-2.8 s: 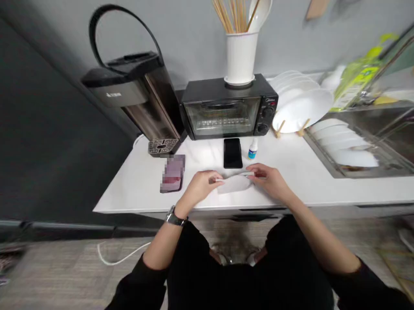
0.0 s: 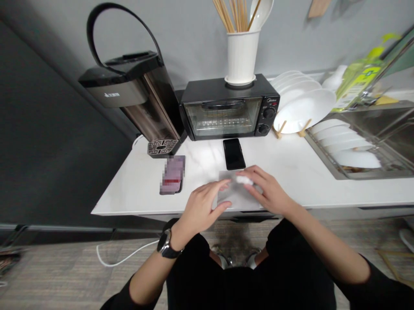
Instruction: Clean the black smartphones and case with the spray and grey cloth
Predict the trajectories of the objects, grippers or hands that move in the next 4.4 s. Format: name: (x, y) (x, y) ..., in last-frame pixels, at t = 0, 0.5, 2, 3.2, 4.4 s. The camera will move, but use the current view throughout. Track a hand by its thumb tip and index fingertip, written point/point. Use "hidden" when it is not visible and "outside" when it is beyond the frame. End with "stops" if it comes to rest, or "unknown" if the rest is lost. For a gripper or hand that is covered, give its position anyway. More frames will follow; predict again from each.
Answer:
small white spray bottle with blue label: (245, 180) (251, 241) (248, 179) (247, 181) (252, 181)
left hand: (231, 202)/(231, 182) (260, 249)/(240, 243) (216, 180)/(208, 190) stops
right hand: (245, 186)/(235, 174) (248, 250)/(252, 240) (246, 181)/(234, 168) (245, 186)/(231, 175) (248, 183)/(240, 178)

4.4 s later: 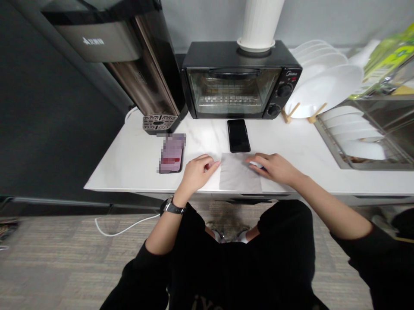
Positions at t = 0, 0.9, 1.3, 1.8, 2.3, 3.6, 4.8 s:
small white spray bottle with blue label: (257, 165) (257, 161) (255, 162) (256, 164) (257, 165) (253, 190) (281, 156)
left hand: (219, 163)/(210, 172) (219, 163)/(210, 172) (219, 163)/(210, 171) (219, 163)/(211, 172) (220, 163)/(212, 172) (251, 199)/(236, 194) (191, 185)/(192, 183)
right hand: (252, 167)/(244, 161) (242, 160)/(252, 165) (245, 162)/(253, 168) (247, 166)/(256, 171) (248, 166)/(257, 173) (239, 202)/(250, 194) (290, 135)/(278, 154)

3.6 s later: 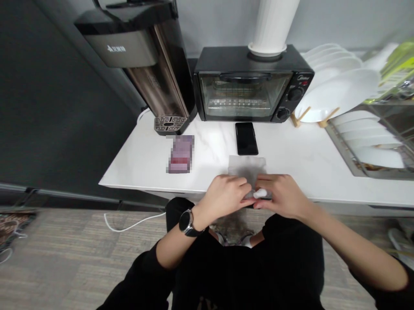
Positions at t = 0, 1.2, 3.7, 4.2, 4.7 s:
small white spray bottle with blue label: (260, 194) (289, 161) (273, 129) (273, 130) (280, 130)
left hand: (258, 202)/(242, 197) (198, 186)/(199, 184) unknown
right hand: (246, 205)/(257, 198) (300, 139)/(287, 158) (270, 130)/(275, 135) (268, 132)/(275, 135) (270, 137)/(272, 135)

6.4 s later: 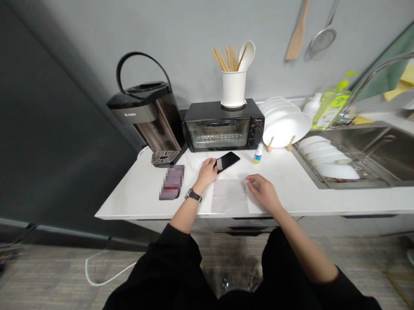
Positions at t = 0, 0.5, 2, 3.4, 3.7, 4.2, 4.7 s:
black smartphone: (226, 161) (228, 160) (227, 152) (229, 153) (214, 149) (210, 163) (217, 167)
translucent black phone case: hidden hidden hidden (232, 153) (232, 154) (237, 169) (230, 174)
left hand: (220, 167)/(217, 160) (225, 170)/(221, 149) (227, 163)/(219, 144) (229, 165)/(223, 145) (223, 159)/(208, 142) (211, 172)/(206, 156) (223, 169)/(227, 165)
right hand: (248, 184)/(245, 181) (236, 152)/(234, 151) (237, 147)/(234, 149) (234, 153)/(236, 152) (233, 154)/(234, 153) (236, 153)/(238, 156) (229, 160)/(229, 154)

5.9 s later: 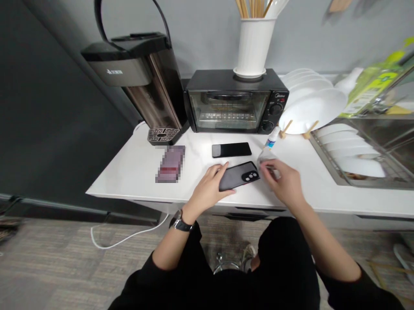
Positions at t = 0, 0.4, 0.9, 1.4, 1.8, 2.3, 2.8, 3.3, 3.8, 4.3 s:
grey cleaning cloth: (267, 159) (249, 166) (250, 171) (230, 176) (255, 171) (249, 174) (228, 177) (238, 174) (259, 172) (261, 178)
translucent black phone case: (238, 176) (232, 177) (235, 178) (242, 175) (236, 176) (237, 178) (245, 177) (249, 176) (239, 178) (241, 179)
left hand: (233, 192)/(229, 162) (230, 192)/(228, 162) (230, 191)/(227, 160) (221, 189)/(224, 160) (231, 192)/(228, 159) (229, 191)/(226, 158) (225, 190)/(225, 158) (226, 190)/(225, 158) (231, 191)/(226, 157) (232, 193)/(227, 158)
right hand: (265, 169)/(262, 169) (237, 185)/(237, 172) (247, 192)/(242, 179) (217, 195)/(216, 184) (243, 183)/(249, 169) (240, 190)/(238, 180) (216, 197)/(218, 183) (219, 189)/(227, 175) (238, 184)/(250, 170) (250, 190)/(249, 179)

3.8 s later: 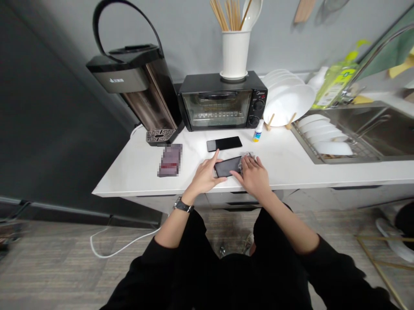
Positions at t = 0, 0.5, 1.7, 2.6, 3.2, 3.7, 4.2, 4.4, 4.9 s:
grey cleaning cloth: (249, 159) (251, 163) (226, 169) (248, 160) (247, 156) (252, 162) (234, 168) (249, 161) (245, 162)
left hand: (226, 179)/(220, 149) (227, 180)/(220, 149) (224, 178)/(219, 153) (226, 180)/(222, 152) (229, 180)/(225, 153) stops
right hand: (232, 171)/(242, 159) (242, 175)/(241, 167) (216, 186)/(216, 174) (231, 175)/(236, 163) (235, 173)/(240, 161) (243, 175)/(241, 165) (231, 183)/(228, 172) (237, 175)/(239, 163) (240, 175)/(242, 161)

